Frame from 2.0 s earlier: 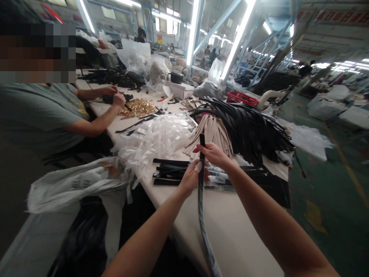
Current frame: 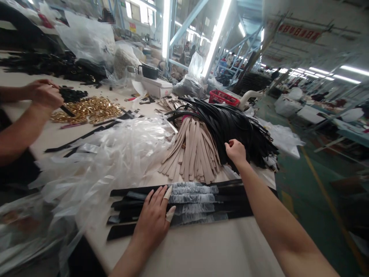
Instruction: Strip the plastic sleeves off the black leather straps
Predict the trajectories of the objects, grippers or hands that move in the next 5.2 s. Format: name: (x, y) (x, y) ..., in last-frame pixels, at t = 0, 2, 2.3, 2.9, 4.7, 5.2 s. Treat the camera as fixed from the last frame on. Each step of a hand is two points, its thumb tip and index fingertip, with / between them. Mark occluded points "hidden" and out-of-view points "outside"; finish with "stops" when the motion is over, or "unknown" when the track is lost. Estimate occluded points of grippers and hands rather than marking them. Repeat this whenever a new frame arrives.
clear plastic sleeve: hidden (127, 240) (145, 261) (188, 229) outside outside
left hand: (174, 208)/(174, 191) (121, 259)/(128, 253) outside (145, 238)/(145, 232) (191, 237)/(198, 242) outside
right hand: (224, 146)/(227, 145) (203, 274)/(194, 261) (167, 237)/(169, 236) (232, 219)/(231, 213) outside/(198, 273) unknown

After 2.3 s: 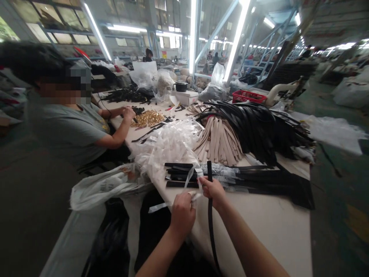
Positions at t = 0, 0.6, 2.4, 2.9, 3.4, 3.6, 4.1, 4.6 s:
black leather strap: (212, 235) (237, 219) (241, 243) (252, 225) (259, 213) (256, 215) (224, 216) (214, 228)
clear plastic sleeve: (187, 189) (211, 178) (212, 208) (216, 193) (216, 174) (229, 173) (222, 177) (220, 180)
left hand: (190, 204)/(195, 200) (187, 180)/(186, 179) (212, 172)/(216, 178) (197, 202)/(199, 210) (165, 173)/(167, 175) (164, 149)/(163, 150) (193, 122)/(192, 117) (223, 191)/(225, 196)
right hand: (199, 177)/(200, 181) (241, 173)/(242, 173) (220, 207)/(218, 199) unknown

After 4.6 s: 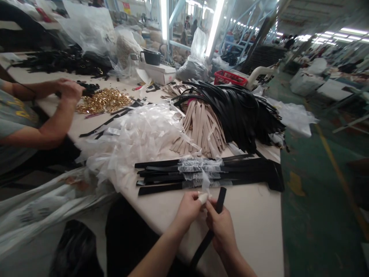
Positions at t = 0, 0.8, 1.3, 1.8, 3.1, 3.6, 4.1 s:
black leather strap: (202, 248) outside outside outside outside (225, 272) (219, 271)
clear plastic sleeve: (206, 183) (211, 182) (203, 190) (196, 197) (201, 208) (200, 203) (195, 198)
left hand: (210, 197)/(212, 201) (216, 192)/(216, 196) (210, 212)/(214, 218) (208, 218)/(215, 223) (221, 244)/(232, 257) (219, 239)/(225, 249) (213, 237)/(218, 244)
right hand: (208, 201)/(207, 201) (214, 209)/(208, 225) (213, 230)/(204, 240) (210, 244)/(201, 253) unknown

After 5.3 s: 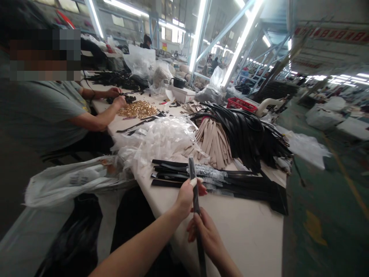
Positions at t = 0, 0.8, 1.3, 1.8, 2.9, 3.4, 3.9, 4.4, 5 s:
black leather strap: (201, 250) (203, 254) (190, 245) (210, 202) (205, 175) hidden hidden hidden hidden
clear plastic sleeve: (195, 192) (194, 199) (193, 223) (216, 196) (208, 176) hidden hidden hidden hidden
clear plastic sleeve: hidden hidden hidden hidden (198, 147) (201, 180) (200, 201) (194, 194) (190, 188)
left hand: (196, 177)/(200, 178) (194, 178)/(198, 183) (204, 192)/(207, 207) (207, 206)/(210, 221) (193, 190)/(199, 175) (202, 181)/(207, 181) (193, 189)/(193, 190) (170, 171)/(169, 168) (163, 149)/(162, 149)
right hand: (198, 216)/(193, 216) (196, 206)/(190, 216) (204, 167)/(205, 171) unknown

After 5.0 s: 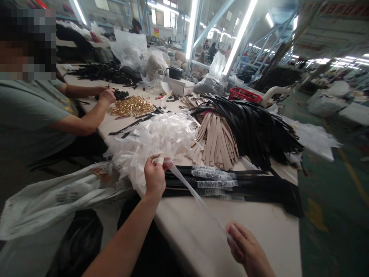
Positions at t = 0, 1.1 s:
clear plastic sleeve: (199, 200) (184, 190)
left hand: (164, 155)/(162, 155) (176, 161)/(175, 161)
right hand: (229, 227)/(229, 239) (190, 209)/(195, 211)

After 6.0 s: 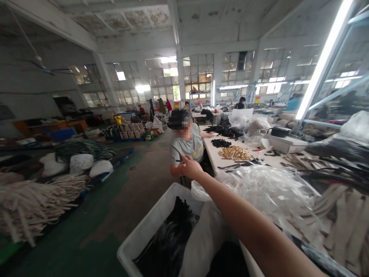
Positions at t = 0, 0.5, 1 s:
right hand: (181, 167)/(182, 159) (186, 139)/(187, 139) (184, 139)/(185, 136)

